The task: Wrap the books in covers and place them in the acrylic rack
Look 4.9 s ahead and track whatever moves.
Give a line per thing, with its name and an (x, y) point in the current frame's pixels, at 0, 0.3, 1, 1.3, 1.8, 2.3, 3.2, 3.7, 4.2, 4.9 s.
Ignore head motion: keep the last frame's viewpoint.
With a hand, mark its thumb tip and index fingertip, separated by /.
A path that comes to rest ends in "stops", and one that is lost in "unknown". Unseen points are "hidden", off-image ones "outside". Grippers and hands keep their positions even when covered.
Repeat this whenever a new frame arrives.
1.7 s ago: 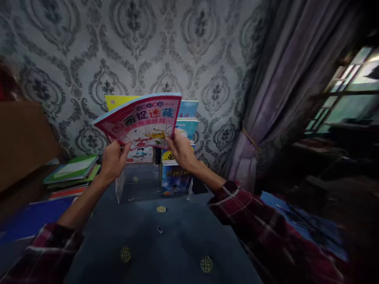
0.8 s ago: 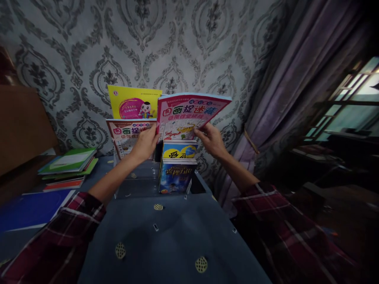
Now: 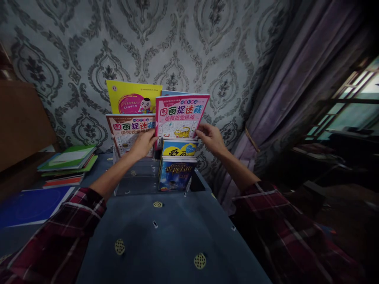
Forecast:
pink picture book: (179, 120) (182, 123) (181, 122) (179, 121) (180, 121) (178, 120) (157, 118) (137, 121) (133, 122) (138, 128)
left hand: (157, 137)/(158, 138) (158, 138)/(159, 139) (156, 138)/(158, 140) (156, 139)/(157, 141) (155, 137)/(157, 138) (156, 138)/(158, 139) (129, 131)/(131, 132) (117, 136)/(120, 132) (114, 137)/(116, 135) (118, 140)/(118, 141)
right hand: (194, 132)/(192, 129) (194, 130)/(195, 128) (193, 133)/(195, 129) (192, 132)/(192, 130) (192, 136)/(188, 146) (192, 136)/(186, 145) (175, 127)/(172, 124) unknown

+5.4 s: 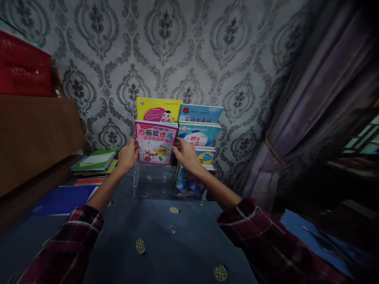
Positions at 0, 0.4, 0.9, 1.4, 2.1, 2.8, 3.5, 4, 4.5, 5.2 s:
green picture book: (95, 160) (95, 160) (95, 160) (95, 160) (95, 160) (97, 159) (97, 154) (99, 158) (102, 154) (103, 154)
left hand: (139, 149)/(137, 145) (141, 144)/(139, 145) (141, 143)/(140, 143) (140, 143)/(140, 140) (140, 149)/(140, 146) (103, 169)/(101, 163) (88, 161)/(87, 163) (96, 169)/(97, 166) (97, 161)/(95, 160) (97, 160)/(94, 158)

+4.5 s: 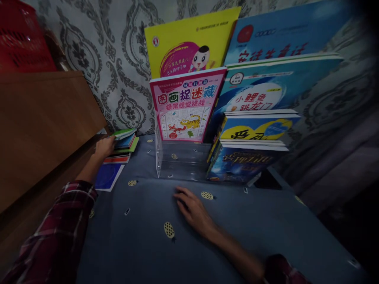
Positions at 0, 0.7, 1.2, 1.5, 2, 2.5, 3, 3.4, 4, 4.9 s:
green picture book: (121, 134) (122, 133) (118, 140) (118, 140) (117, 142) (115, 147) (116, 151) (118, 156) (119, 157) (123, 176)
left hand: (117, 142)/(116, 141) (117, 141)/(115, 139) (119, 151)/(120, 145) (116, 151)/(120, 144) (117, 150)/(119, 148) (118, 157)/(119, 154) (122, 167)/(123, 163) (117, 165)/(111, 157) (111, 163)/(105, 157) unknown

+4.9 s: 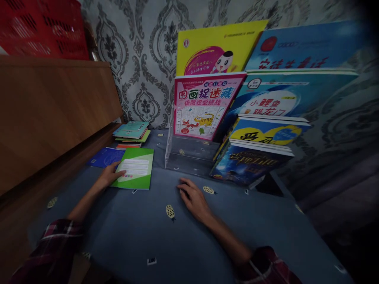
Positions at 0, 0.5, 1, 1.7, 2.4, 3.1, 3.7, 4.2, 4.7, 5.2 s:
green picture book: (134, 161) (136, 172) (137, 175) (141, 191) (154, 211) (227, 222) (228, 241) (223, 236) (237, 242) (236, 243)
right hand: (181, 190)/(174, 188) (181, 190)/(175, 188) (181, 190)/(174, 188) (180, 190)/(174, 188) (198, 196)/(191, 192) (247, 210)/(237, 200) (244, 207)/(233, 202) (257, 225)/(247, 211) (264, 226)/(252, 213) (255, 232)/(241, 219)

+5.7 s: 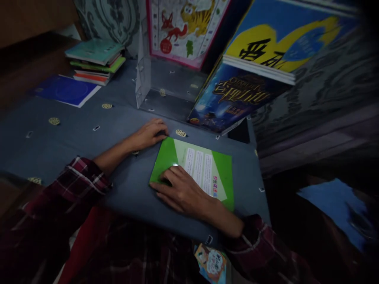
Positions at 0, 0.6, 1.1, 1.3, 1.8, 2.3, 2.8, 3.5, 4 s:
left hand: (165, 136)/(167, 136) (146, 172)/(163, 171) (135, 191)/(157, 190) (135, 191)/(158, 189) (136, 184)/(157, 181) (145, 168)/(161, 165) (156, 147)/(167, 145) (167, 148)/(171, 141) (167, 149)/(171, 141)
right hand: (156, 191)/(151, 184) (160, 188)/(154, 186) (160, 188)/(147, 182) (160, 188)/(149, 182) (159, 189)/(153, 187) (158, 190)/(153, 187) (158, 190)/(154, 187) (162, 164)/(166, 145) (168, 170)/(176, 146)

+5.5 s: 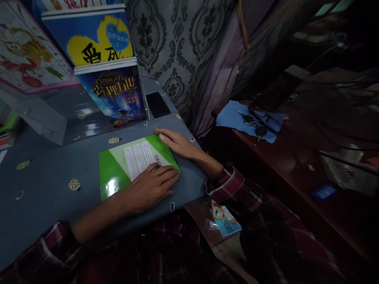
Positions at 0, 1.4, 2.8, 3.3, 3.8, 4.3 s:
green picture book: (136, 164) (141, 164) (113, 145) (132, 169) stops
left hand: (175, 191)/(180, 178) (169, 158)/(164, 145) (83, 149)/(89, 143) (98, 159)/(104, 156) (103, 149)/(110, 145) (105, 150)/(109, 145)
right hand: (158, 136)/(151, 130) (161, 136)/(154, 131) (146, 108)/(150, 110) (133, 132)/(143, 135) (135, 134)/(129, 130) (121, 152)/(111, 145)

